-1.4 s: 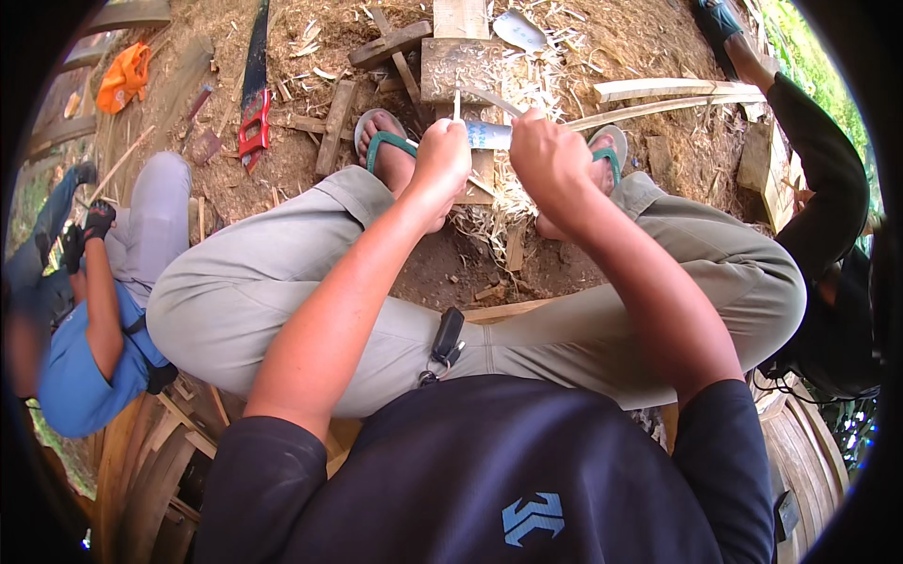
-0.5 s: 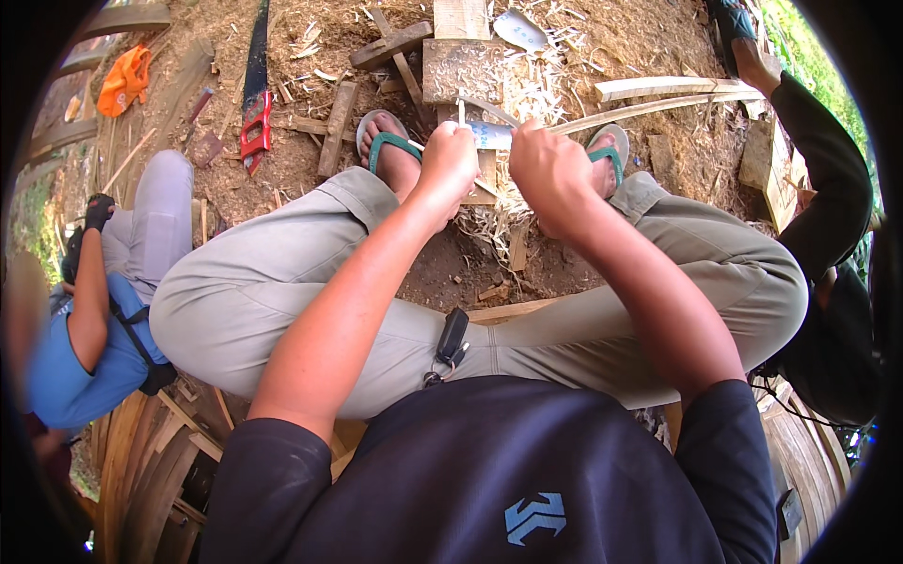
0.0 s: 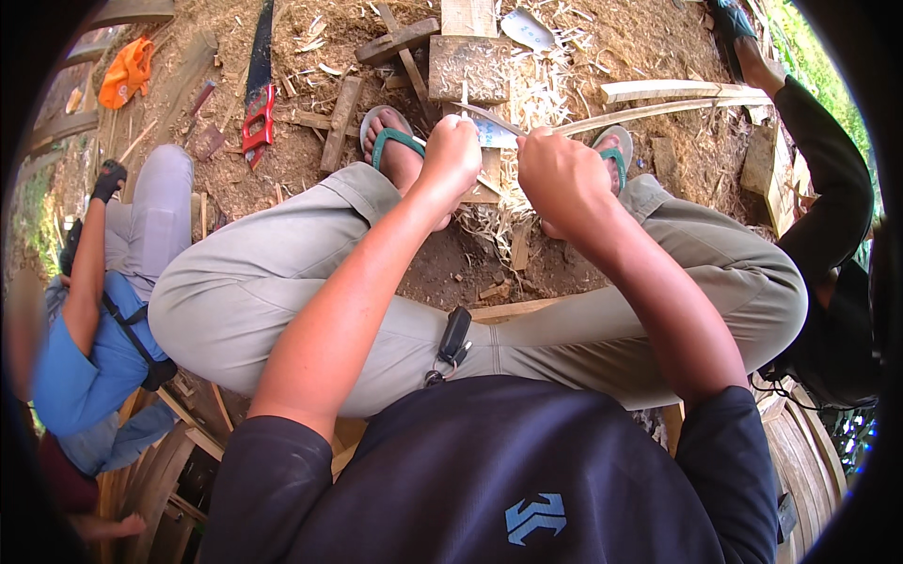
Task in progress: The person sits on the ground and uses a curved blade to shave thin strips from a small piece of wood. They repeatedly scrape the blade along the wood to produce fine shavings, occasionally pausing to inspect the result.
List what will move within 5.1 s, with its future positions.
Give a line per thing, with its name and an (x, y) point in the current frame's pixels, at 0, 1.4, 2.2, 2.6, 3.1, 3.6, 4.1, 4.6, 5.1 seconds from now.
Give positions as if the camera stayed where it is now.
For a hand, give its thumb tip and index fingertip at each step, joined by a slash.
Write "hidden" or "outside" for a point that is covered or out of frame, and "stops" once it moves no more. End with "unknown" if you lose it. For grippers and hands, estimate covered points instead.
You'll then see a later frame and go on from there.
curved-blade knife: (498, 121) (496, 105) (495, 123) (488, 117) (495, 118) (506, 105) (498, 124) (506, 103) (496, 122)
right hand: (534, 160)/(546, 161) (517, 129)/(532, 139) (523, 151)/(541, 160) (523, 151)/(530, 152) (529, 148)/(543, 153) (536, 143)/(542, 144) (527, 150)/(544, 162) (532, 135)/(540, 138) (521, 148)/(541, 159)

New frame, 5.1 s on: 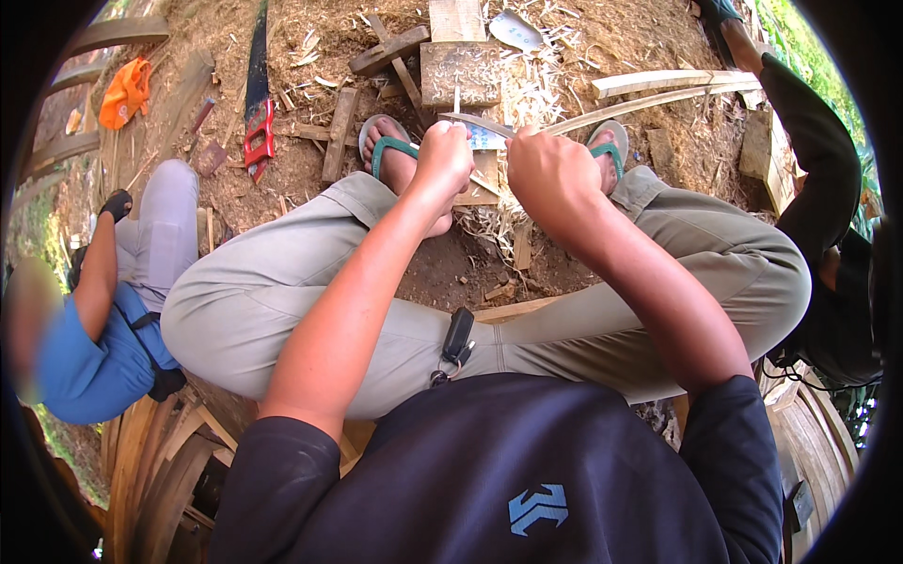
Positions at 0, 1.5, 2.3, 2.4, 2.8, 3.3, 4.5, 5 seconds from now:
curved-blade knife: (488, 124) (487, 125) (493, 103) (490, 97) (510, 58) (543, 42) (530, 85) (479, 121)
thin pale wooden stick: (457, 109) (454, 107) (456, 114) (453, 111) (462, 107) (490, 111) (475, 103) (453, 103)
left hand: (465, 129)/(471, 137) (457, 124)/(468, 135) (458, 127)/(469, 139) (456, 124)/(468, 136) (465, 100)/(486, 109) (486, 110)/(505, 119) (470, 120)/(476, 134) (453, 123)/(457, 134)
right hand: (514, 148)/(535, 158) (521, 154)/(536, 155) (519, 125)/(533, 132) (515, 118)/(532, 127) (498, 88)/(513, 112) (507, 76)/(521, 76) (515, 88)/(532, 100) (518, 147)/(532, 152)

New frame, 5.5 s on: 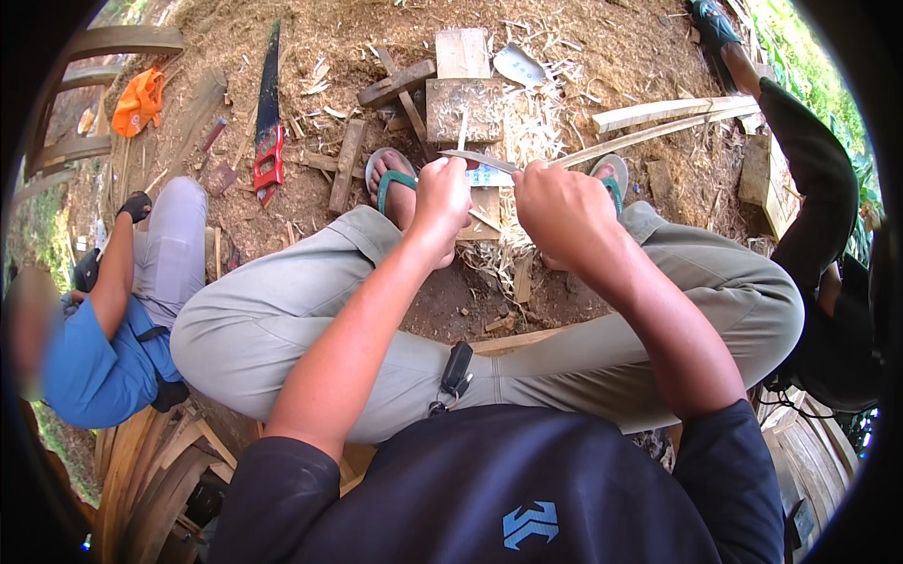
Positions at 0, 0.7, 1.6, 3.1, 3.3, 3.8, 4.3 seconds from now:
curved-blade knife: (491, 162) (487, 169) (489, 162) (496, 137) (498, 138) (495, 153) (490, 161)
thin pale wooden stick: (461, 142) (457, 146) (461, 141) (482, 148) (477, 144) stops
left hand: (461, 162)/(470, 170) (457, 166)/(467, 182) (465, 166)/(472, 175) (488, 180)/(487, 181) (485, 177)/(483, 178) stops
right hand: (535, 199)/(542, 193) (511, 191)/(531, 204) (519, 190)/(536, 196) (523, 153)/(548, 169) (525, 150)/(552, 168) (518, 161)/(550, 178) (520, 170)/(551, 190)

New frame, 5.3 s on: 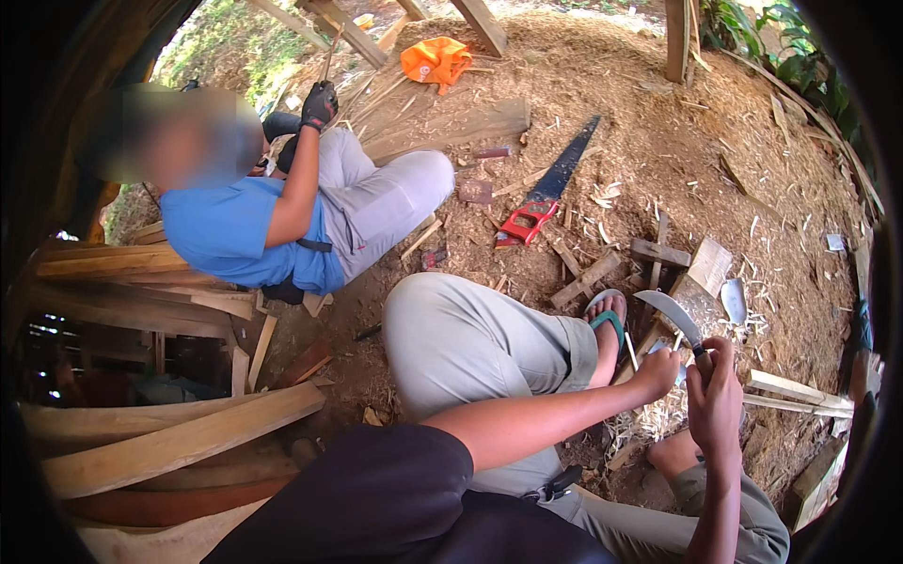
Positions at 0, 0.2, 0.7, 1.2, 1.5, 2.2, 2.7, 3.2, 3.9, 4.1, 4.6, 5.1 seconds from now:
curved-blade knife: (683, 321) (700, 310) (697, 327) (705, 344) (700, 357) (685, 367) (694, 354) (688, 360) (704, 353) (703, 353) (694, 361) (688, 361)
right hand: (699, 367)/(710, 346) (711, 359)/(722, 341) (710, 356)/(718, 357) (718, 369)/(724, 377) (711, 378)/(717, 392) (700, 390)/(700, 413) (698, 377)/(699, 394) (696, 385)/(700, 404) (705, 380)/(707, 389) (704, 373)/(710, 390) (699, 394)/(701, 401) (693, 390)/(697, 404)

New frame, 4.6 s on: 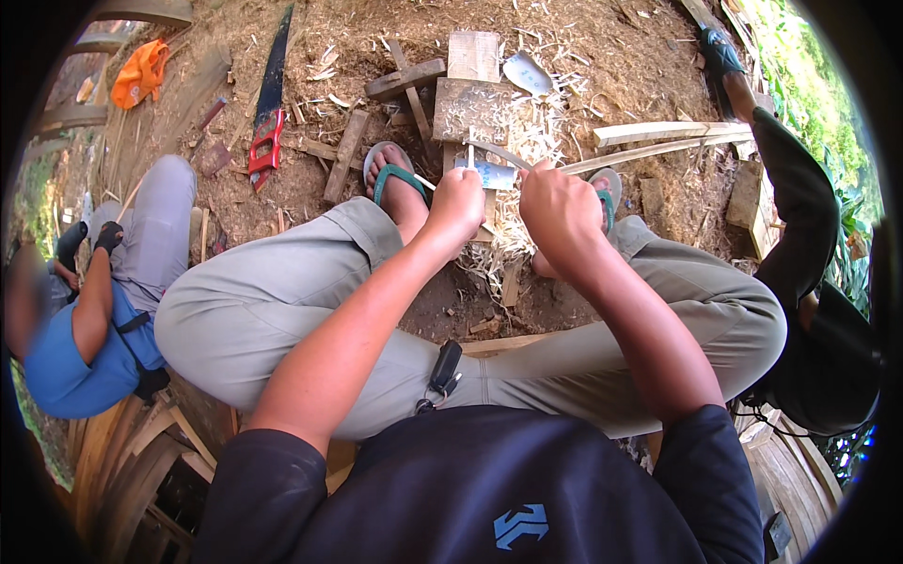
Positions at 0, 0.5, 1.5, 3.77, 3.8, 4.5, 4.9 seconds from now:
curved-blade knife: (508, 157) (497, 161) (500, 152) (590, 79) (590, 79) (594, 80) (557, 88)
thin pale wooden stick: (471, 157) (468, 156) (470, 155) (469, 93) (469, 91) (525, 160) (518, 156)
left hand: (477, 177)/(480, 187) (476, 174)/(481, 185) (472, 174)/(481, 182) (448, 94)/(446, 90) (446, 93)/(446, 89) (519, 167)/(523, 190) (507, 162)/(508, 189)
right hand: (539, 187)/(547, 192) (524, 187)/(543, 198) (520, 173)/(541, 185) (550, 99)/(552, 96) (551, 98)/(552, 97) (557, 97)/(562, 102) (532, 115)/(537, 122)

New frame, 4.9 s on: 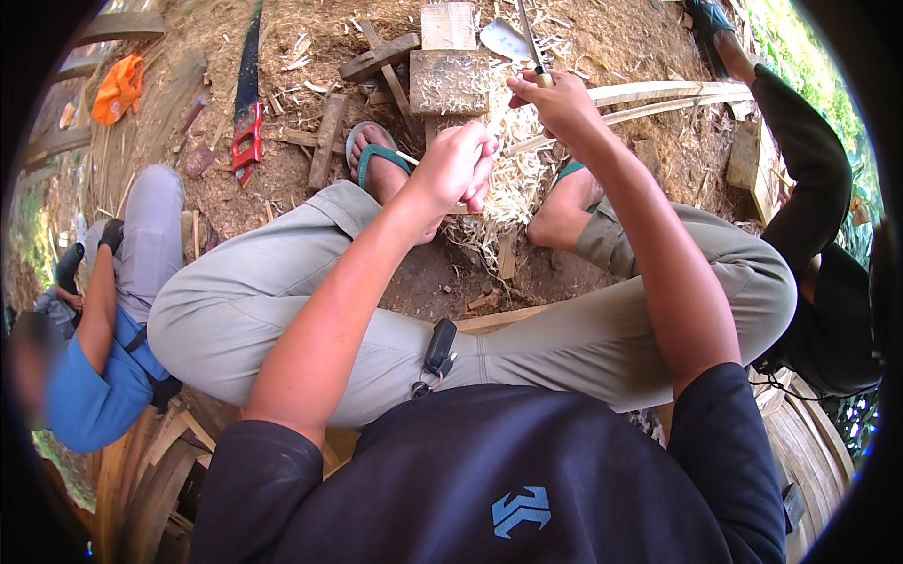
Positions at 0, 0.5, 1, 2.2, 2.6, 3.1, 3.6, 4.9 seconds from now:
curved-blade knife: (533, 49) (477, 97) (481, 131) (477, 117) (480, 138) (475, 136) (468, 129) (480, 139)
thin pale wooden stick: (498, 121) (442, 114) (446, 112) (453, 120) stops
left hand: (485, 128)/(488, 155) (439, 124)/(441, 139) (448, 128)/(452, 140) (455, 133)/(463, 145) (454, 132)/(460, 143) (454, 137)/(460, 145) stops
right hand: (509, 79)/(516, 86) (512, 106)/(528, 127) (531, 165)/(535, 166) (514, 162)/(517, 159) (527, 191)/(527, 182) (512, 176)/(524, 174) (502, 168)/(517, 169) (507, 168)/(526, 177)

